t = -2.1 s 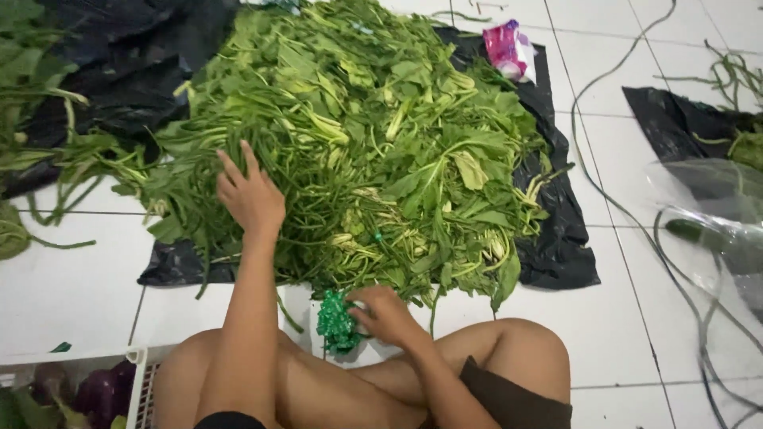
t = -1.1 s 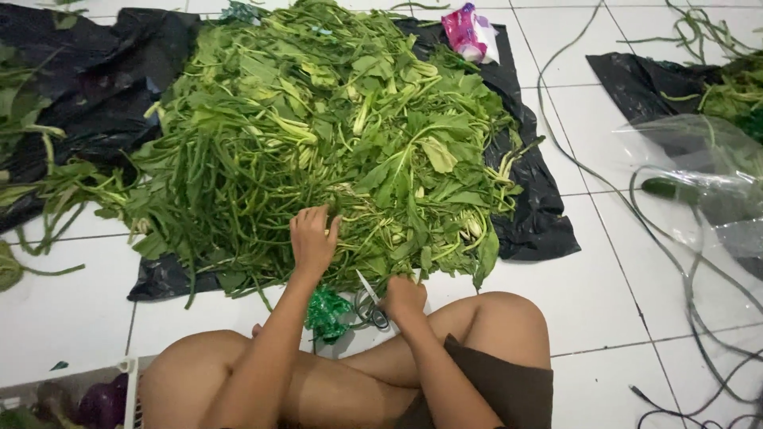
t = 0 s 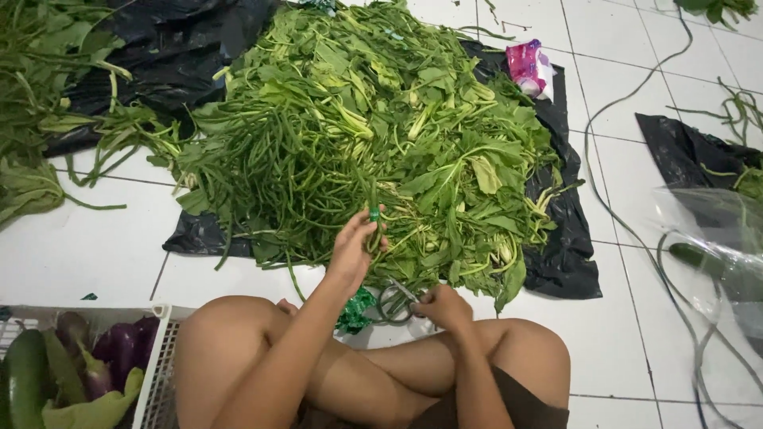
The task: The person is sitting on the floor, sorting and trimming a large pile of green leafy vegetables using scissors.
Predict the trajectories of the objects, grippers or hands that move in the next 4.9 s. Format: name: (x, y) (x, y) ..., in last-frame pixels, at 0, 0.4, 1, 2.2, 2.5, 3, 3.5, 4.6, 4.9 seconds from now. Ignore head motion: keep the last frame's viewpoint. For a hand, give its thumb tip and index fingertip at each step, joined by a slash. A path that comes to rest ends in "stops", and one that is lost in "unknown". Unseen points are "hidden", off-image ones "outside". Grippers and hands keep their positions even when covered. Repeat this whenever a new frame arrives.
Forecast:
black-handled scissors: (411, 298) (424, 278) (411, 279) (404, 275) (407, 273) (410, 271) (432, 274) (415, 306) (415, 306)
small bundle of green beans: (373, 219) (389, 224) (396, 228) (403, 228) (407, 228) (400, 228) (385, 225) (423, 241) (425, 242)
green tape band: (374, 216) (386, 221) (389, 225) (395, 227) (400, 228) (395, 228) (379, 224) (413, 245) (418, 252)
left hand: (373, 223)/(379, 208) (382, 229)/(388, 220) (382, 230)/(395, 220) (389, 233)/(405, 224) (391, 235)/(406, 226) (389, 233)/(400, 224) (370, 224)/(386, 218) (412, 248)/(413, 233) (404, 241)/(414, 229)
right hand: (417, 311)/(426, 314) (416, 282)/(416, 296) (411, 281)/(400, 302) (405, 283)/(394, 301) (408, 278)/(396, 297) (412, 275)/(405, 297) (429, 270)/(421, 271) (419, 254)/(415, 254) (421, 255)/(414, 255)

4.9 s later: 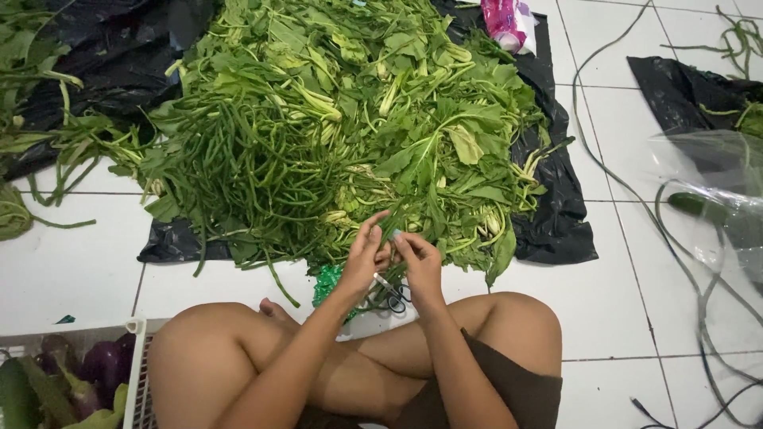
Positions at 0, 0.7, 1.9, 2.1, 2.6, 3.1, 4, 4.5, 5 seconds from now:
small bundle of green beans: (389, 228) (332, 197) (290, 175) (244, 151) hidden hidden hidden hidden hidden
green tape band: (395, 235) (367, 252) (338, 281) hidden hidden hidden hidden hidden hidden
green tape band: hidden hidden hidden hidden hidden hidden hidden (439, 112) (428, 133)
left hand: (376, 225)/(388, 211) (316, 196)/(327, 177) (286, 181)/(292, 163) (252, 156)/(251, 135) (277, 135)/(261, 118) (272, 130)/(255, 105) (447, 117)/(439, 100) (461, 121)/(449, 118) (427, 134)/(431, 124)
right hand: (399, 237)/(393, 237) (372, 252)/(372, 251) (336, 298)/(336, 290) (337, 299)/(335, 284) (339, 299)/(334, 286) (346, 295)/(344, 277) unknown

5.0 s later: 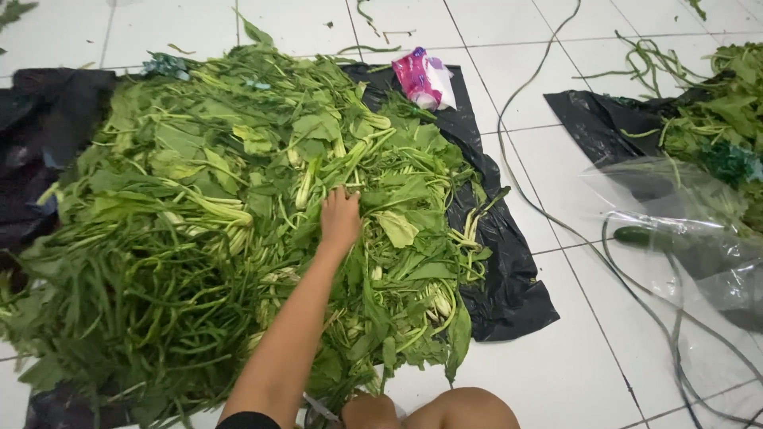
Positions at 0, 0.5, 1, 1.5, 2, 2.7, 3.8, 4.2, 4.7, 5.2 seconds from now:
black-handled scissors: (327, 412) (333, 404) (328, 416) outside outside outside outside outside outside (319, 422)
small bundle of green beans: (351, 193) (322, 267) (262, 348) (262, 351) (263, 340) (263, 339) (281, 335) (284, 334) (279, 336) (263, 334)
green tape band: (346, 218) (324, 264) (260, 345) (258, 348) (260, 343) (260, 341) (279, 339) (282, 338) (276, 340) (260, 338)
left hand: (351, 211)/(355, 199) (333, 272)/(331, 260) (257, 347)/(267, 334) (252, 358)/(255, 336) (258, 353)/(261, 335) (259, 351)/(262, 332) (280, 352)/(278, 333) (283, 351)/(282, 332) (274, 352)/(276, 329) (247, 345)/(264, 326)
right hand: (355, 420)/(361, 419) (348, 424)/(363, 405) outside/(359, 424) outside outside outside (286, 428)/outside (292, 421)/outside (310, 403)/outside (327, 408)/(341, 411)

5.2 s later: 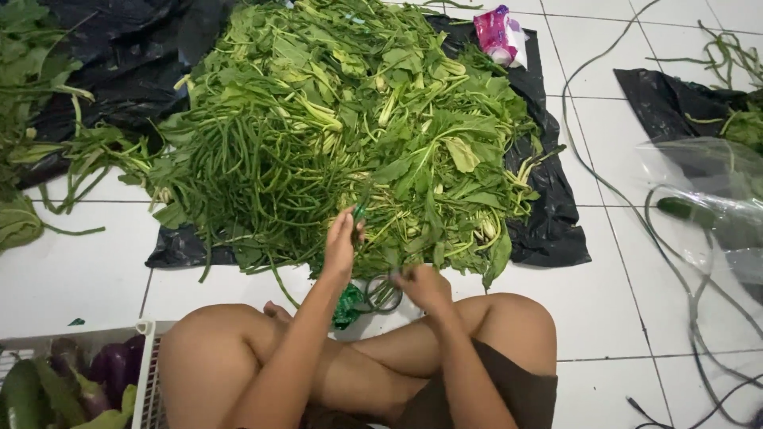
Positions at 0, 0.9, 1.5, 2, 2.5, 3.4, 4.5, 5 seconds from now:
small bundle of green beans: (359, 212) (394, 235) (392, 234) (394, 234) (389, 252) (383, 242) (329, 194) (325, 188)
green tape band: (359, 212) (394, 237) (393, 234) (396, 231) (394, 256) (395, 241) (346, 279) hidden
left hand: (348, 215)/(359, 207) (387, 239)/(390, 235) (383, 236)/(385, 228) (389, 237)/(389, 239) (387, 259)/(389, 255) (379, 231)/(376, 236) (317, 194)/(320, 199) (305, 193)/(313, 185)
right hand: (397, 281)/(406, 287) (399, 239)/(398, 241) (398, 237)/(395, 239) (402, 233)/(405, 221) (396, 256)/(398, 260) (406, 241)/(405, 241) (348, 291)/(348, 292) (344, 303)/(343, 301)

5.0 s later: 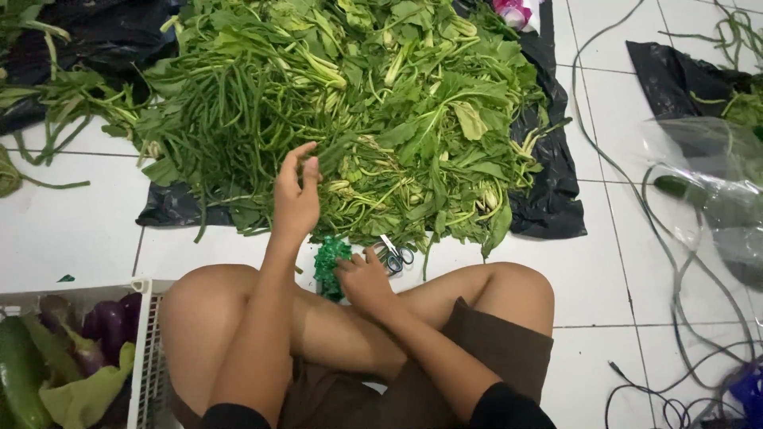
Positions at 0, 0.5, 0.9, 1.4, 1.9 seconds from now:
small bundle of green beans: (330, 155) (296, 137) (255, 107) (243, 103) hidden
left hand: (308, 160)/(317, 150) (287, 159)/(285, 137) (252, 132)/(239, 104) (274, 135)/(252, 107) (372, 146)/(356, 113)
right hand: (340, 276)/(340, 274) (340, 281)/(331, 262) (352, 273)/(351, 259) (356, 280)/(354, 269) (395, 266)/(390, 244)

